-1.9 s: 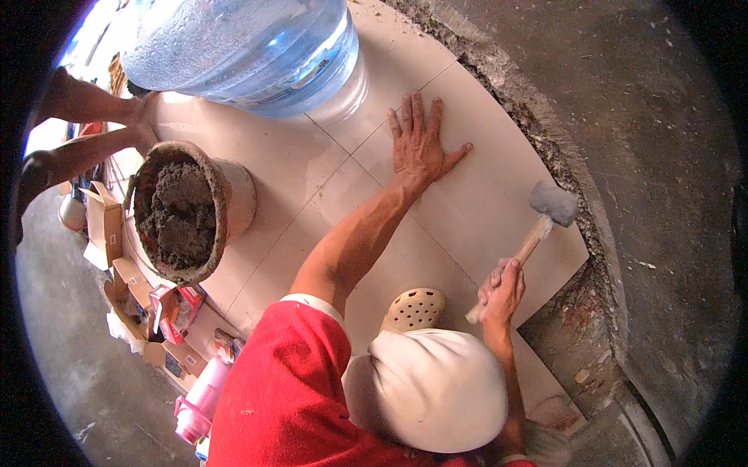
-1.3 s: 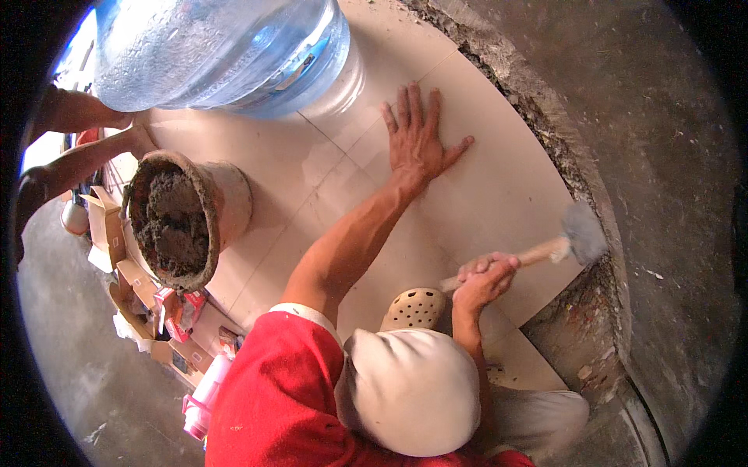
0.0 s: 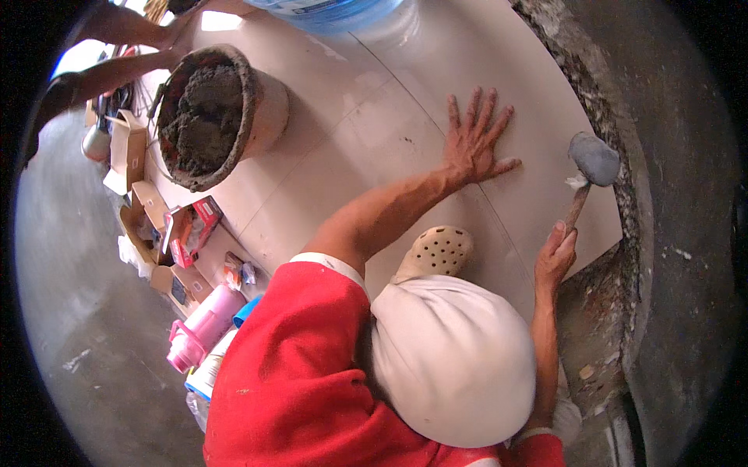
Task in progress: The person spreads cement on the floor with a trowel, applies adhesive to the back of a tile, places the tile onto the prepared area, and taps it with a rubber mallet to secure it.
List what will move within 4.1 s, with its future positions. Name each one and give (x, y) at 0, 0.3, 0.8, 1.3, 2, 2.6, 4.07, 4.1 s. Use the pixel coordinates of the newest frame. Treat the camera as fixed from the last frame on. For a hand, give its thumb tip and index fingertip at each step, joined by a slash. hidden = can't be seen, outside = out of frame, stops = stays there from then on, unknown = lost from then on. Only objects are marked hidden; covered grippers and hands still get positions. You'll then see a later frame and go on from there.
gray rubber mallet with wooden handle: (582, 193) (567, 200) (594, 232) (591, 242) (570, 241) (596, 230) (557, 181) (560, 171)
left hand: (518, 165)/(511, 109) (511, 159)/(505, 104) (498, 232)/(536, 189) (497, 225)/(534, 184) (494, 221)/(534, 184) (499, 216)/(536, 173) (507, 90)/(489, 45) (507, 90)/(489, 45)
right hand: (551, 224)/(554, 229) (547, 233)/(549, 239) (586, 274)/(587, 276) (577, 276)/(573, 280) (568, 271)/(575, 272) (574, 267)/(569, 268) (531, 202)/(509, 213) (533, 204)/(512, 214)

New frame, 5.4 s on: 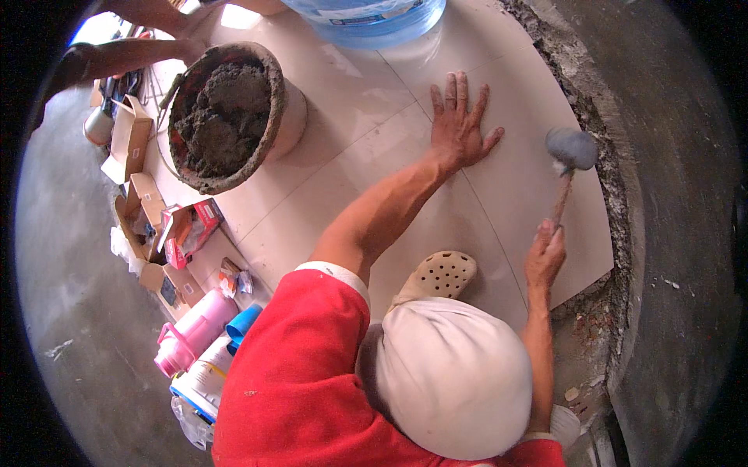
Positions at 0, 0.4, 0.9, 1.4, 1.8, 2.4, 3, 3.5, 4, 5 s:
gray rubber mallet with wooden handle: (566, 179) (562, 179) (573, 215) (580, 245) (601, 263) (570, 264) (565, 264) (587, 255) (565, 246) (578, 206)
left hand: (502, 131)/(484, 87) (498, 125)/(480, 80) (488, 212)/(494, 144) (492, 234)/(526, 183) (488, 226)/(526, 181) (489, 230)/(525, 175) unknown
right hand: (542, 223)/(544, 229) (540, 225)/(540, 230) (548, 261)/(545, 265) (572, 292)/(574, 290) (576, 305)/(583, 303) (560, 295)/(562, 298) (550, 296)/(548, 296) (560, 302)/(560, 302) (548, 285)/(544, 288) (556, 250)/(556, 251)

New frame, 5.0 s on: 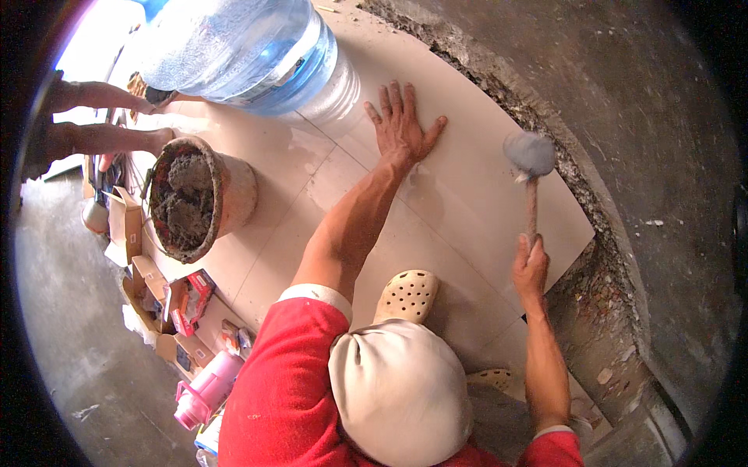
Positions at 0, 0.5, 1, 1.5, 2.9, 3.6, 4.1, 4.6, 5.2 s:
gray rubber mallet with wooden handle: (532, 187) (538, 193) (514, 159) (497, 193) (523, 202) (591, 251) (553, 256) (554, 236) (553, 240)
left hand: (443, 120)/(406, 84) (441, 120)/(404, 85) (441, 117)/(404, 83) (427, 142)/(392, 109) (441, 172)/(416, 123) (474, 267)/(504, 226) stops
right hand: (522, 239)/(526, 240) (508, 237)/(510, 241) (506, 221)/(511, 228) (498, 241)/(503, 249) (530, 257)/(537, 260) (567, 309)/(569, 308) (545, 296)/(548, 299) (550, 294)/(560, 297) (553, 286)/(559, 289)

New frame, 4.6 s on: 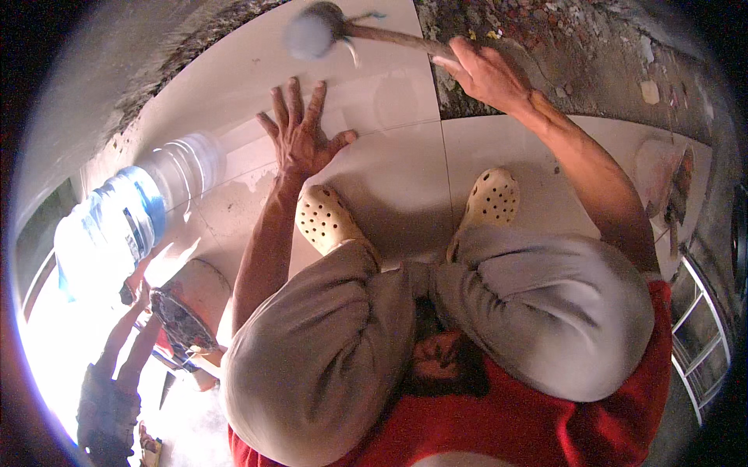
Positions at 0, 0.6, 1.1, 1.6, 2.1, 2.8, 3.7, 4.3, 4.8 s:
gray rubber mallet with wooden handle: (360, 32) (367, 33) (368, 25) (374, 34) (388, 65) (408, 70) (398, 36) (282, 50) (346, 18)
right hand: (442, 70)/(458, 59) (438, 59)/(452, 53) (438, 84)/(456, 79) (438, 84)/(454, 79) (447, 103)/(463, 98) (461, 105)/(476, 99) (442, 64)/(466, 54) (319, 92)/(338, 87) (367, 85)/(387, 82)

